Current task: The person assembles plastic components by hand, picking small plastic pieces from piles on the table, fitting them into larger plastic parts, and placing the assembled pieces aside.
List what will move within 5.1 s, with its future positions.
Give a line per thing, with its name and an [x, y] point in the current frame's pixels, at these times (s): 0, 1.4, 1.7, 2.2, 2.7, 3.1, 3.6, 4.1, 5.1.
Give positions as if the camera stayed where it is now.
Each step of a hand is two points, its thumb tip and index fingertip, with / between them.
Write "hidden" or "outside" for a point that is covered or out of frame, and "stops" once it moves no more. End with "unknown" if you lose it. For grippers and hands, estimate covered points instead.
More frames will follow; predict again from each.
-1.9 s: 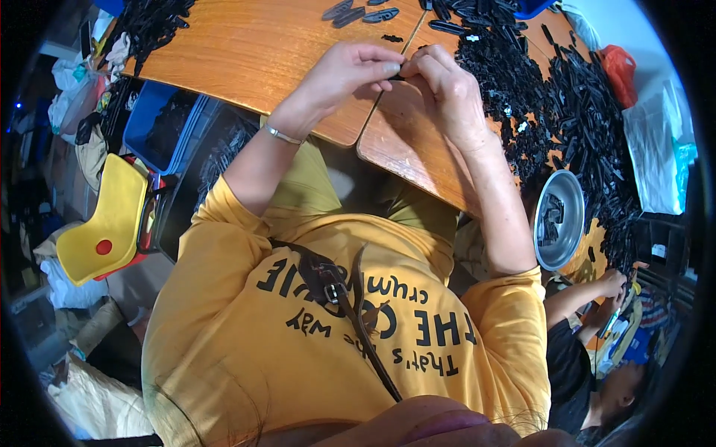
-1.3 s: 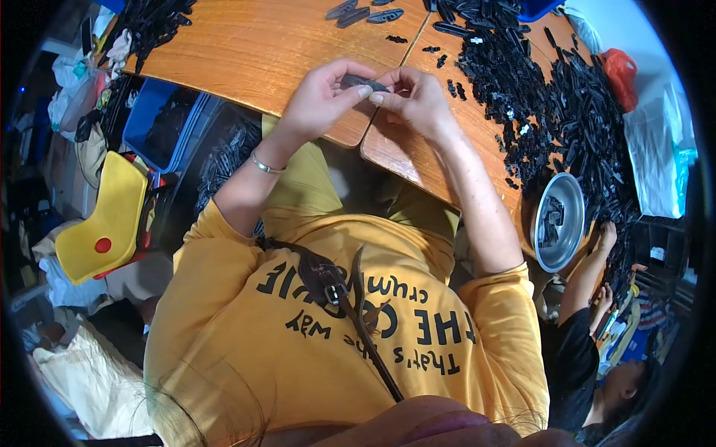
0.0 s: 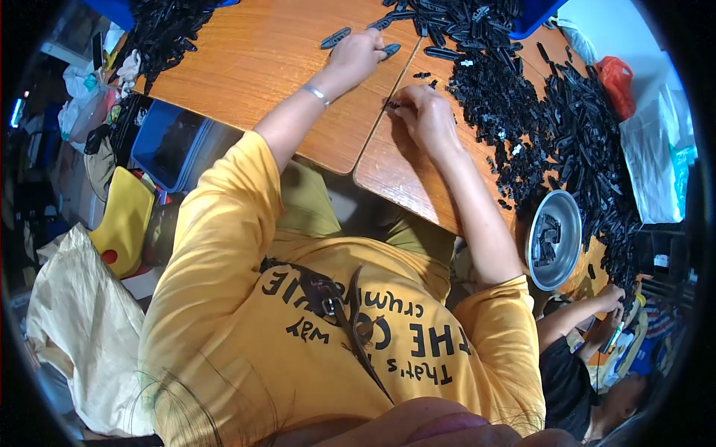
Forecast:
black oblong plastic shell: [387, 51] [395, 85] [388, 100] [379, 118] [230, 125] hidden hidden hidden hidden
black oblong plastic shell: [343, 48] [343, 48] [343, 48] [343, 48] [343, 48] [343, 48] [343, 48] [363, 69] [415, 98]
small black plastic insert: [393, 105] [390, 87] hidden hidden hidden hidden hidden hidden hidden
small black plastic insert: [422, 75] [422, 75] [422, 75] [422, 75] [422, 75] [420, 76] [379, 126] [379, 120] [431, 101]
left hand: [377, 49]/[376, 46] [390, 67]/[408, 71] [392, 80]/[405, 87] [382, 123]/[390, 107] [233, 137]/[230, 124] [225, 170]/[226, 163] [333, 55]/[330, 50] [353, 66]/[359, 63] [407, 94]/[414, 85]
right hand: [399, 108]/[398, 100] [416, 93]/[412, 88] [415, 103]/[411, 100] [387, 128]/[397, 117] [400, 113]/[404, 105] [427, 78]/[425, 73] [381, 135]/[383, 125] [375, 127]/[390, 128] [432, 111]/[441, 110]

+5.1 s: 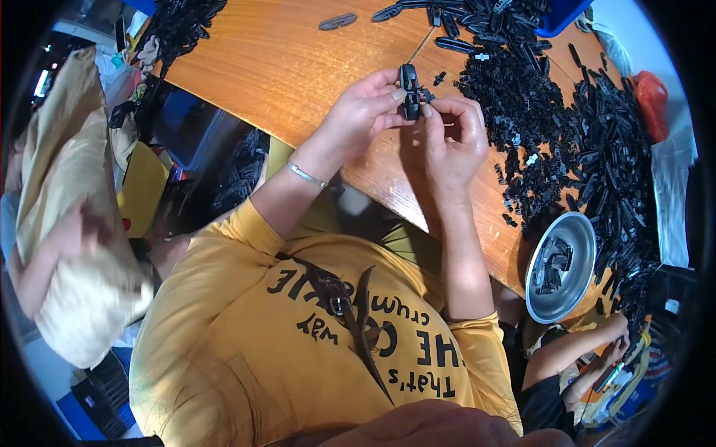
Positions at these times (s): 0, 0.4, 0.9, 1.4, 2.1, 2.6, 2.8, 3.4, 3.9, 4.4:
black oblong plastic shell: [409, 92] [412, 91] [411, 95] [413, 102] [407, 108] [367, 85] [361, 75] [348, 50] [349, 102] [356, 111]
black oblong plastic shell: [338, 21] [338, 21] [338, 21] [338, 21] [338, 21] [338, 21] [344, 24] [369, 41] [372, 60] [385, 69]
small black plastic insert: [440, 78] [440, 78] [440, 78] [440, 78] [440, 78] [440, 78] [440, 82] [426, 81] [412, 81] [404, 63]
left hand: [400, 88]/[413, 78] [398, 86]/[413, 76] [397, 90]/[411, 79] [406, 105]/[414, 86] [416, 119]/[415, 102] [376, 71]/[378, 65] [349, 30]/[344, 22] [373, 58]/[359, 55] [368, 64]/[370, 68] [383, 77]/[390, 59]
right hand: [427, 107]/[437, 107] [430, 115]/[438, 116] [424, 119]/[431, 119] [424, 114]/[430, 113] [400, 129]/[416, 123] [423, 108]/[427, 99] [450, 80]/[445, 78] [438, 82]/[439, 79] [407, 88]/[423, 84] [407, 73]/[417, 72]

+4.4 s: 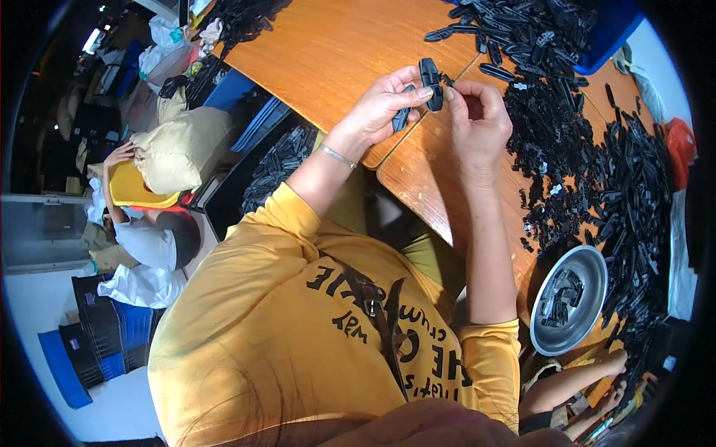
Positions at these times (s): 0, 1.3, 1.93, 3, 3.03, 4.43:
black oblong plastic shell: [401, 117] [391, 126] [424, 134] hidden hidden hidden
black oblong plastic shell: [431, 84] [420, 116] [446, 141] hidden hidden hidden
black oblong plastic shell: [498, 73] [498, 73] [498, 73] [498, 73] [498, 73] [492, 112]
small black plastic insert: hidden hidden [490, 140] [491, 144] [491, 144] [510, 123]
left hand: [427, 90]/[436, 76] [427, 107]/[432, 111] [440, 146]/[448, 134] [334, 92]/[326, 86] [359, 86]/[353, 78] [487, 110]/[495, 97]
right hand: [449, 90]/[458, 90] [435, 128]/[442, 125] [441, 157]/[457, 151] [490, 151]/[494, 148] [491, 151]/[494, 148] [511, 133]/[515, 130]

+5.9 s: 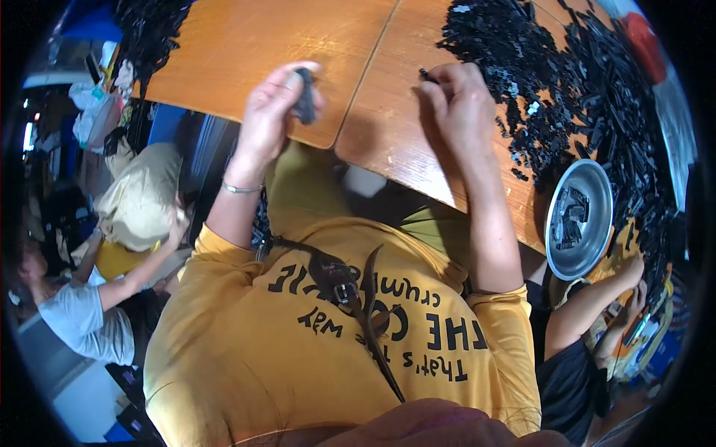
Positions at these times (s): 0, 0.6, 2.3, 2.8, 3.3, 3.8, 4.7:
black oblong plastic shell: outside outside outside outside outside [434, 36] [411, 59]
small black plastic insert: [426, 76] [427, 79] [425, 75] [429, 77] [430, 75] [445, 44] hidden
left hand: [294, 77]/[312, 69] [207, 131]/[191, 121] [277, 191]/[282, 192] [286, 18]/[281, 12] outside/[382, 1] [422, 26]/[436, 28] [418, 40]/[433, 48]
right hand: [425, 87]/[435, 81] [429, 82]/[440, 78] [427, 81]/[438, 77] [431, 82]/[443, 80] [420, 85]/[439, 82] [451, 52]/[463, 49] [432, 72]/[435, 64]

